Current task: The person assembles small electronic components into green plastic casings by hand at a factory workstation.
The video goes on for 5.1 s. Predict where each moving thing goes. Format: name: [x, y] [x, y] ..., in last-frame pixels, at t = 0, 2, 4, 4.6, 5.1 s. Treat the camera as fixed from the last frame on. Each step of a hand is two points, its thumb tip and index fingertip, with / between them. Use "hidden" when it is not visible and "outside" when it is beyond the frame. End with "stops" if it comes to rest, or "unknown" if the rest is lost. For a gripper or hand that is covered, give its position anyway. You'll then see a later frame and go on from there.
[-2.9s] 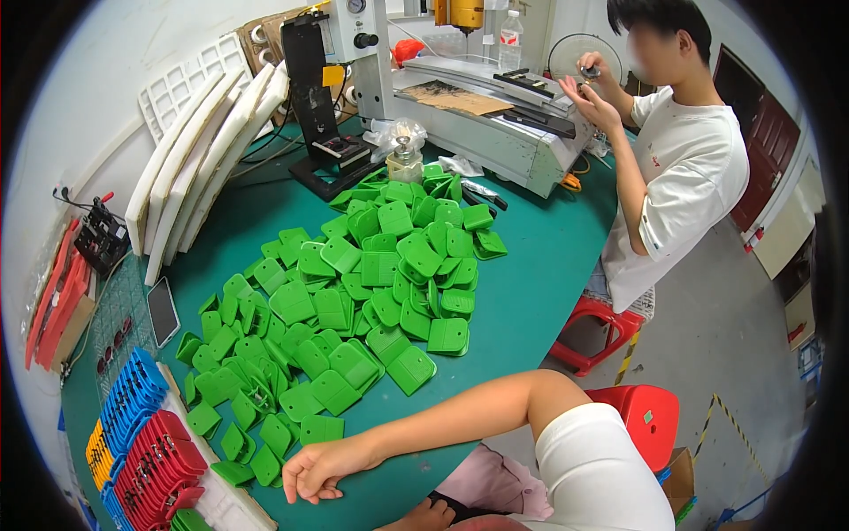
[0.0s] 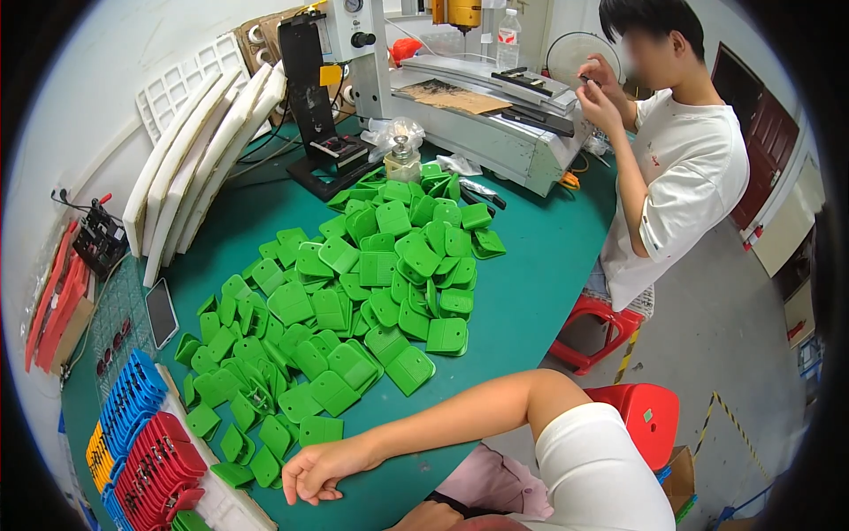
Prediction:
left hand: [448, 525]/[452, 517] [456, 520]/[475, 509] [460, 499]/[479, 479] [457, 503]/[471, 484] [454, 507]/[466, 488]

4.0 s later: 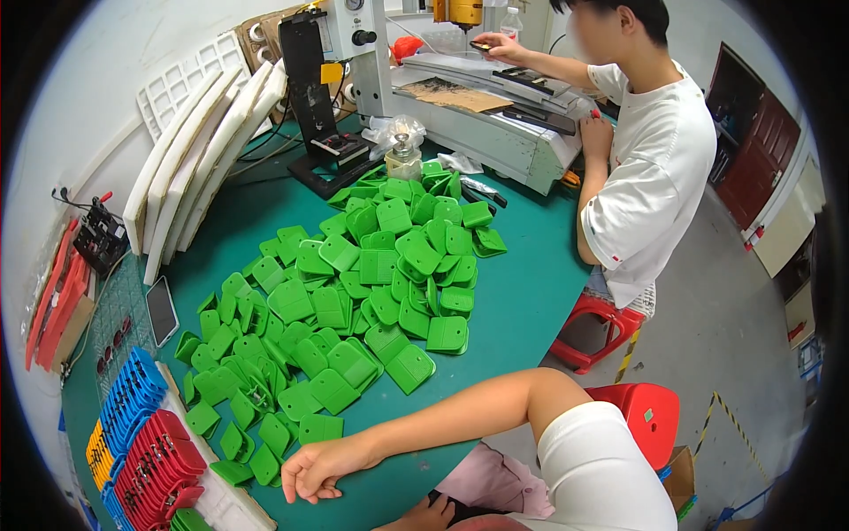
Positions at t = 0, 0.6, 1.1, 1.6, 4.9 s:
left hand: [460, 498]/[478, 478] [456, 502]/[470, 483] [454, 506]/[466, 487] [450, 509]/[459, 491] unknown

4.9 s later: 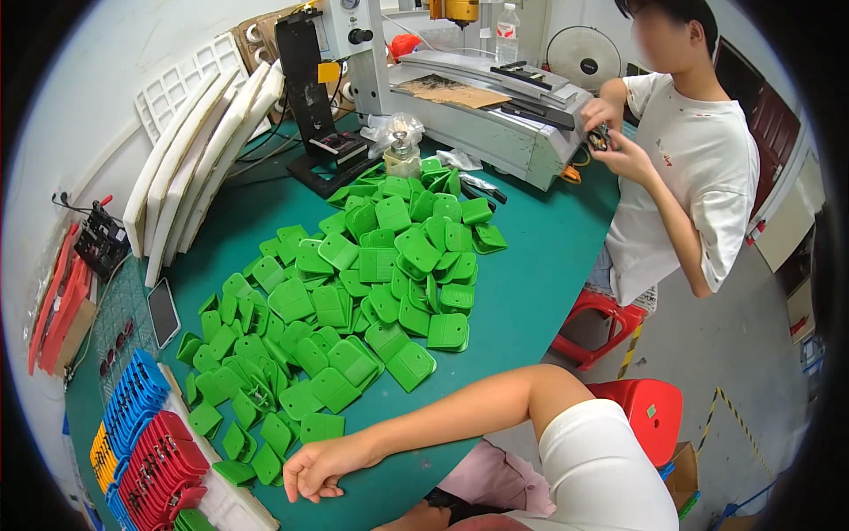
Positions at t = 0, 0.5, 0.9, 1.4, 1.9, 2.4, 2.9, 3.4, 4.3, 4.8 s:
round black smartwatch body with attached screen: hidden [549, 242] [549, 242] [549, 242] [541, 244] [483, 300] [290, 462] [257, 461] [255, 451] [256, 452]
right hand: [308, 495]/[299, 499] [309, 495]/[298, 500] [309, 495]/[299, 500] [278, 499]/[267, 502] [292, 504]/[287, 498] [294, 481]/[288, 483] [295, 486]/[276, 480] [306, 476]/[265, 419] [304, 442]/[271, 405] [303, 440]/[263, 411]

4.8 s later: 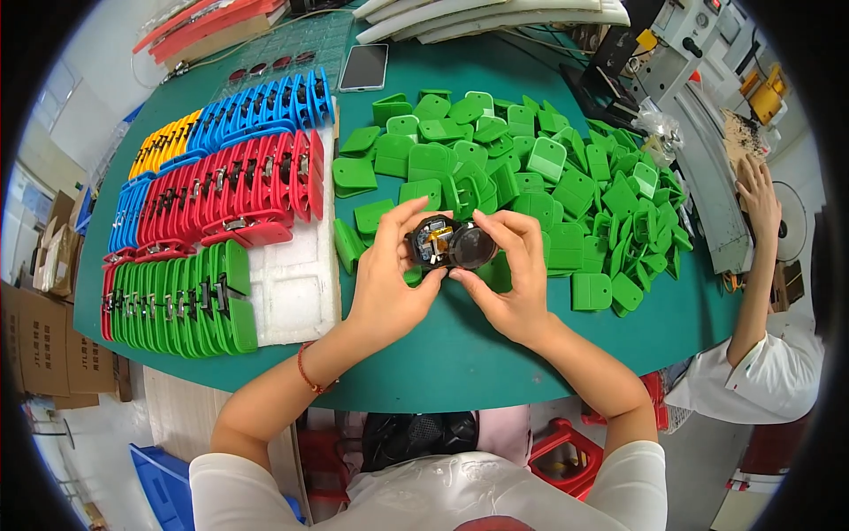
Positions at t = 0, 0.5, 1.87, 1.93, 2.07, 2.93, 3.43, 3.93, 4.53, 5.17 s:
left hand: [444, 269]/[433, 210] [443, 274]/[448, 214] [438, 276]/[457, 217] [438, 276]/[456, 218] [439, 277]/[456, 218] [452, 277]/[454, 222] [454, 275]/[451, 226] stops
right hand: [460, 272]/[476, 215] [454, 281]/[470, 223] [452, 284]/[466, 229] [452, 284]/[466, 229] [452, 284]/[465, 230] [452, 283]/[465, 231] stops

